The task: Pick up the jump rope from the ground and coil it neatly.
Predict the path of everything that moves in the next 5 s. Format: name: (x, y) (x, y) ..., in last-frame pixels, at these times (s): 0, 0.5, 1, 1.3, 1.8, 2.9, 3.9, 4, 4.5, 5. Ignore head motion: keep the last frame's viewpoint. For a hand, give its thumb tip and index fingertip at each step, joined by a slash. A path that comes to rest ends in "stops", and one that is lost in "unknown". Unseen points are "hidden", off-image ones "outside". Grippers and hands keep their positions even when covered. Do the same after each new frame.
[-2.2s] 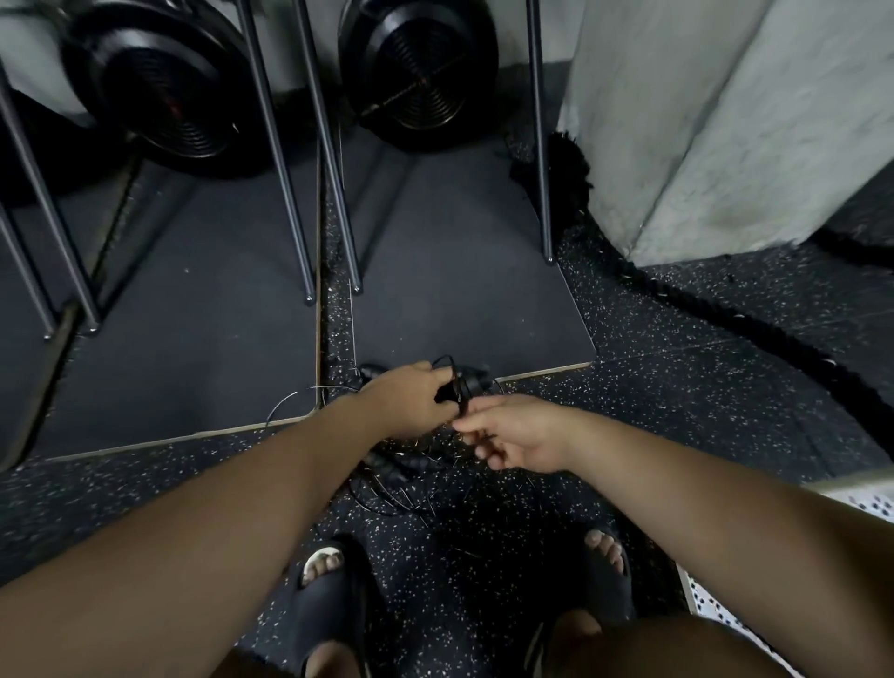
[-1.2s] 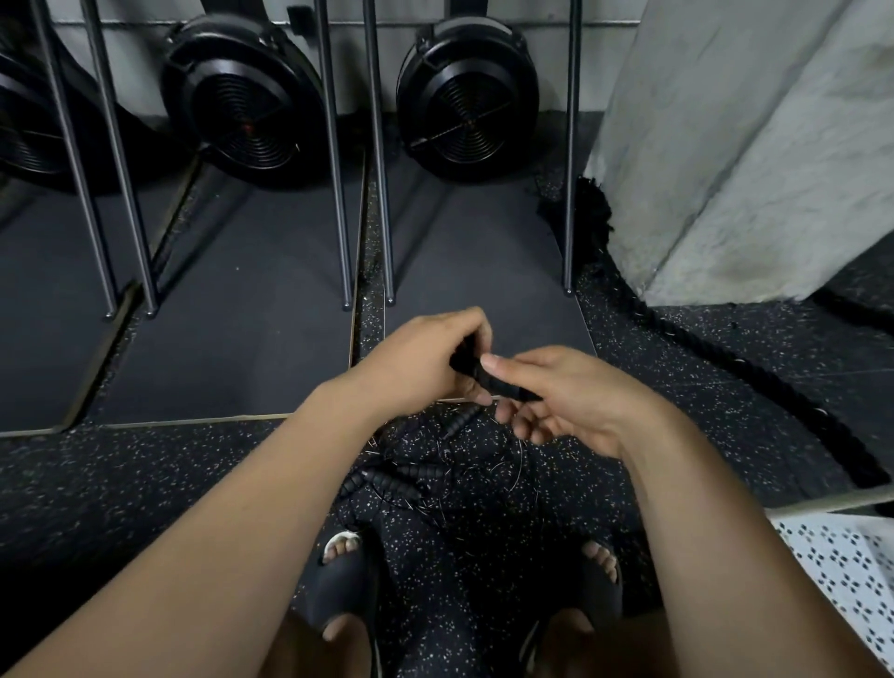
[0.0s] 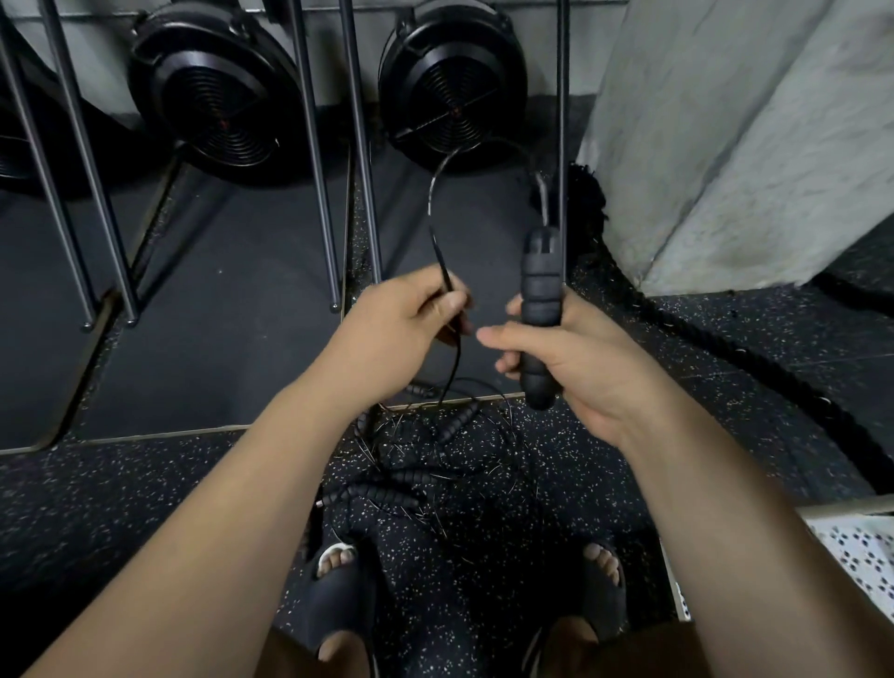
black jump rope with foam handles: (531, 315) (486, 328) (591, 294) (577, 310) (490, 325) (511, 323) (583, 297) (582, 295) (504, 327) (516, 320)
left hand: (456, 297)/(465, 310) (431, 252)/(442, 272) (490, 372)/(504, 380) (485, 352)/(484, 360) (442, 261)/(456, 260) (468, 283)/(467, 309) (493, 364)/(501, 367) (491, 360)/(496, 363) (473, 290)/(477, 308) (450, 275)/(474, 283)
right hand: (482, 341)/(505, 311) (452, 351)/(456, 358) (572, 251)/(570, 261) (540, 299)/(542, 280) (455, 350)/(460, 345) (486, 351)/(487, 327) (547, 262)/(561, 254) (550, 263)/(557, 251) (482, 343)/(484, 331) (482, 312)/(494, 307)

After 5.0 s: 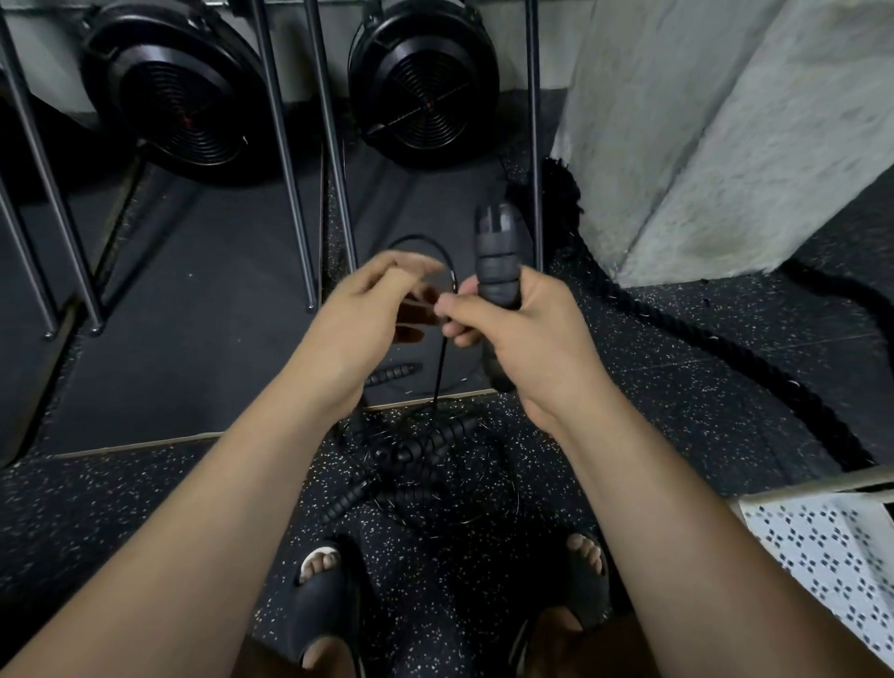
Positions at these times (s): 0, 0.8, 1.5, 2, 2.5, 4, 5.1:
black jump rope with foam handles: (482, 315) (490, 343) (460, 350) (502, 327) (507, 319) (511, 313) (517, 312)
left hand: (414, 270)/(439, 278) (455, 315)/(451, 335) (417, 262)/(436, 264) (474, 345)/(469, 332) (467, 321)/(418, 355) (443, 376)/(414, 357) (481, 359)/(465, 378)
right hand: (447, 308)/(459, 302) (477, 324)/(477, 303) (446, 323)/(457, 318) (480, 273)/(496, 266) (491, 269)/(509, 269) (533, 241)/(548, 238) (508, 250)/(522, 245)

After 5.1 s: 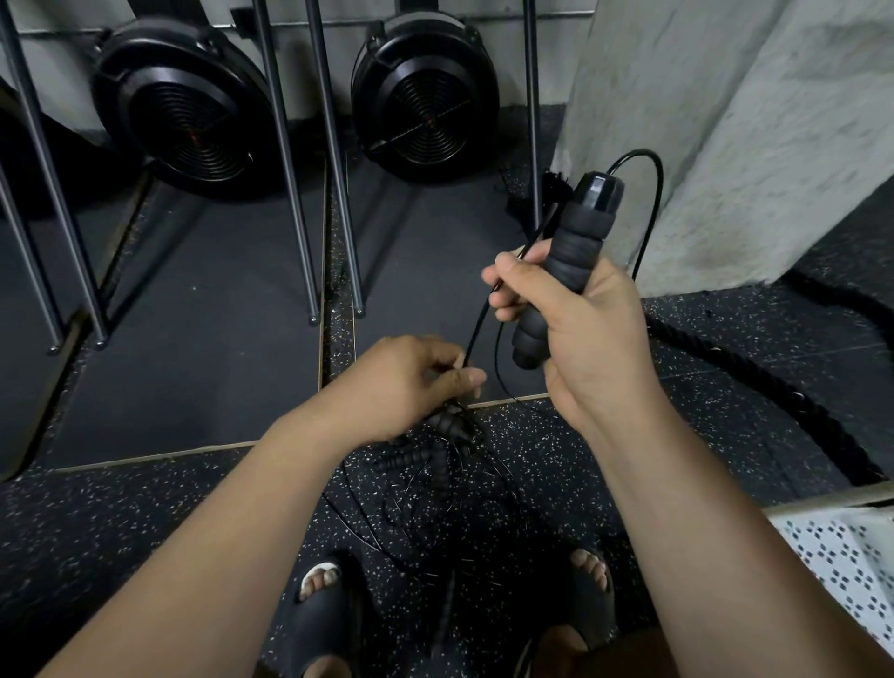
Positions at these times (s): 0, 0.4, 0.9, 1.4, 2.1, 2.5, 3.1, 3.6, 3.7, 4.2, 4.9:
black jump rope with foam handles: (517, 328) (515, 326) (470, 349) (509, 322) (468, 350) (454, 350) (510, 330) (468, 353) (463, 353) (478, 352) (484, 359)
left hand: (481, 375)/(466, 393) (453, 367)/(442, 387) (480, 373)/(468, 385) (421, 366)/(442, 376) (450, 304)/(449, 310) (394, 255)/(409, 279) (471, 375)/(469, 389) (440, 297)/(450, 318) (423, 287)/(441, 301) (443, 287)/(469, 317) (462, 322)/(462, 345)
right hand: (508, 268)/(521, 262) (522, 256)/(526, 252) (461, 342)/(469, 339) (513, 265)/(529, 271) (455, 350)/(456, 337) (433, 341)/(448, 332) (520, 268)/(523, 258) (463, 359)/(460, 341) (453, 364)/(456, 351) (459, 318)/(468, 299) (476, 337)/(476, 307)

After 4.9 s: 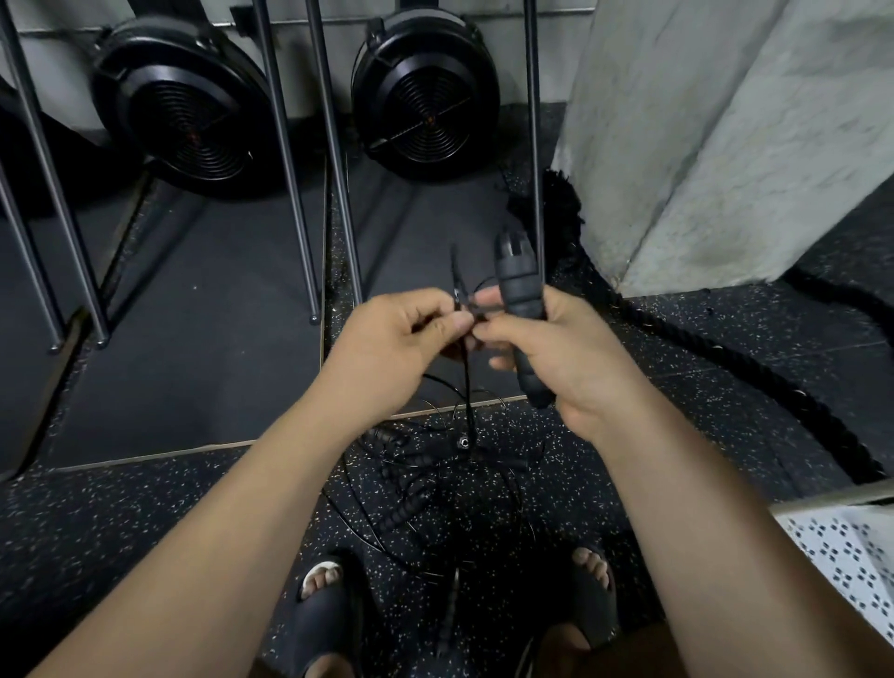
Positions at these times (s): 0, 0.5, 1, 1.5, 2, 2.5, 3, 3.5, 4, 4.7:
black jump rope with foam handles: (486, 356) (460, 356) (505, 335) (460, 354) (482, 346) (500, 340) (458, 354) (485, 352) (495, 338) (503, 343)
left hand: (464, 319)/(464, 342) (401, 264)/(415, 289) (475, 377)/(476, 387) (434, 296)/(440, 315) (440, 318)/(473, 324) (480, 356)/(471, 378) (422, 278)/(438, 290) (480, 363)/(489, 350) (464, 360)/(461, 344) (492, 333)/(464, 332)
right hand: (478, 334)/(478, 305) (449, 336)/(461, 319) (502, 273)/(514, 255) (463, 353)/(464, 336) (466, 301)/(483, 279) (500, 295)/(507, 274) (449, 352)/(460, 335) (471, 306)/(488, 285) (492, 269)/(516, 251) (504, 267)/(525, 249)

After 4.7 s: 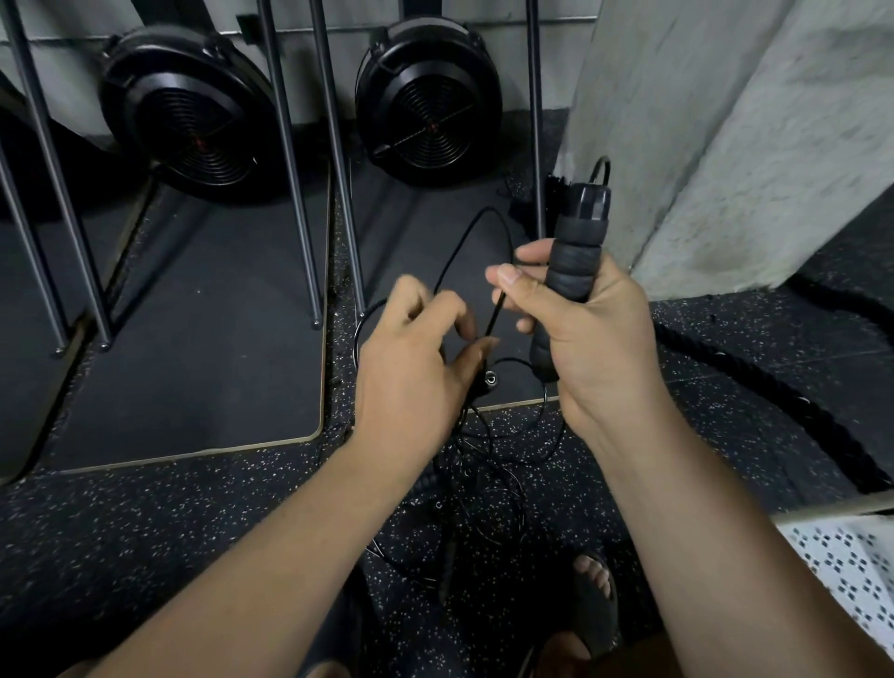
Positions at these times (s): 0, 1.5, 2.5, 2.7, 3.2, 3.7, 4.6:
black jump rope with foam handles: (503, 350) (485, 367) (467, 364) (488, 354) (489, 350) (491, 352) (499, 354)
left hand: (492, 339)/(464, 338) (473, 311)/(450, 345) (448, 278)/(437, 293) (479, 355)/(478, 346) (458, 358)/(459, 343) (509, 369)/(446, 352) (459, 349)/(452, 326)
right hand: (503, 274)/(524, 257) (494, 296)/(503, 281) (464, 329)/(476, 324) (486, 303)/(505, 298) (501, 287)/(522, 288) (496, 289)/(515, 288) (505, 303)/(520, 297)

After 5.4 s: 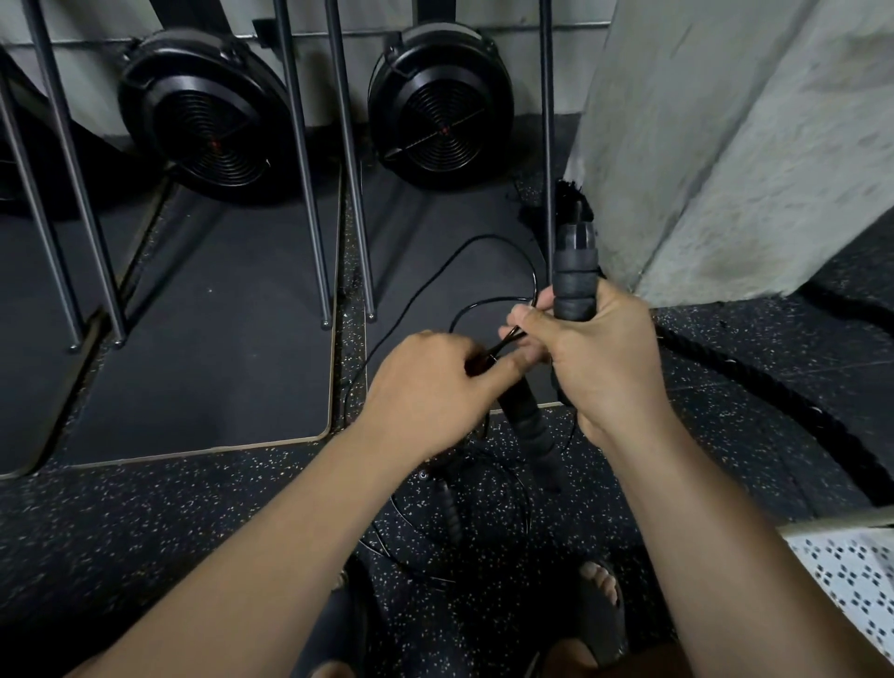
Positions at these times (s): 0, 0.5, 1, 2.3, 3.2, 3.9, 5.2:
black jump rope with foam handles: (510, 370) (499, 353) (505, 361) (470, 357) (450, 367) (492, 377) (505, 360)
left hand: (537, 347)/(462, 395) (519, 386)/(507, 360) (514, 344)/(483, 359) (392, 303)/(407, 320) (357, 296)/(385, 323) (471, 402)/(492, 375) (499, 399)/(485, 367)
right hand: (517, 315)/(540, 309) (505, 315)/(526, 310) (502, 313)/(524, 308) (505, 330)/(528, 332) (499, 344)/(518, 346) (500, 330)/(523, 329) (543, 276)/(560, 270)

